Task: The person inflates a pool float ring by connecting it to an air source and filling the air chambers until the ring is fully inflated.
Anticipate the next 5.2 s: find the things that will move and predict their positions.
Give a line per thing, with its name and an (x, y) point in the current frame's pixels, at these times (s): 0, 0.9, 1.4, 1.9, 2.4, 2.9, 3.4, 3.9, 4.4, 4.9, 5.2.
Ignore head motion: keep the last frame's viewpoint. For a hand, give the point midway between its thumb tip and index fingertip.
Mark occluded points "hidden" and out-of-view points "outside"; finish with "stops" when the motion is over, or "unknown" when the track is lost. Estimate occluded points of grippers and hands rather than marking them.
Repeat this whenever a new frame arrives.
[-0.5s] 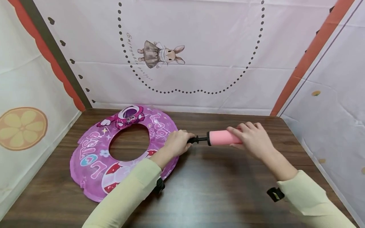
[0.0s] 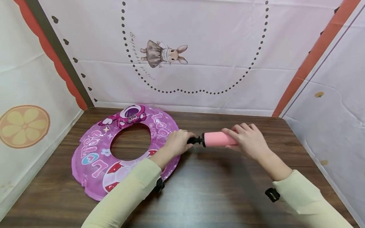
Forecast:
pink hand air pump: (218, 139) (219, 139) (225, 140) (234, 139) (217, 140) (247, 134) (217, 138) (229, 138) (225, 138) (219, 139) (238, 136)
right hand: (224, 139) (222, 139) (232, 140) (242, 138) (221, 139) (257, 135) (222, 138) (239, 138) (233, 138) (224, 139) (247, 136)

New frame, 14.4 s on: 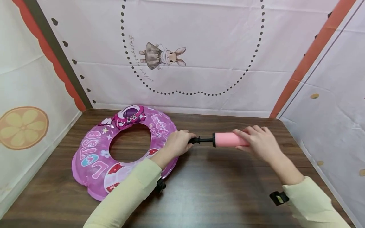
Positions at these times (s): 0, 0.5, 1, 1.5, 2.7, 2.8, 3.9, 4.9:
pink hand air pump: (227, 139) (217, 140) (243, 134) (218, 139) (219, 138) (218, 138) (219, 137) (229, 136)
right hand: (233, 140) (221, 140) (252, 135) (222, 139) (223, 138) (221, 138) (222, 137) (237, 136)

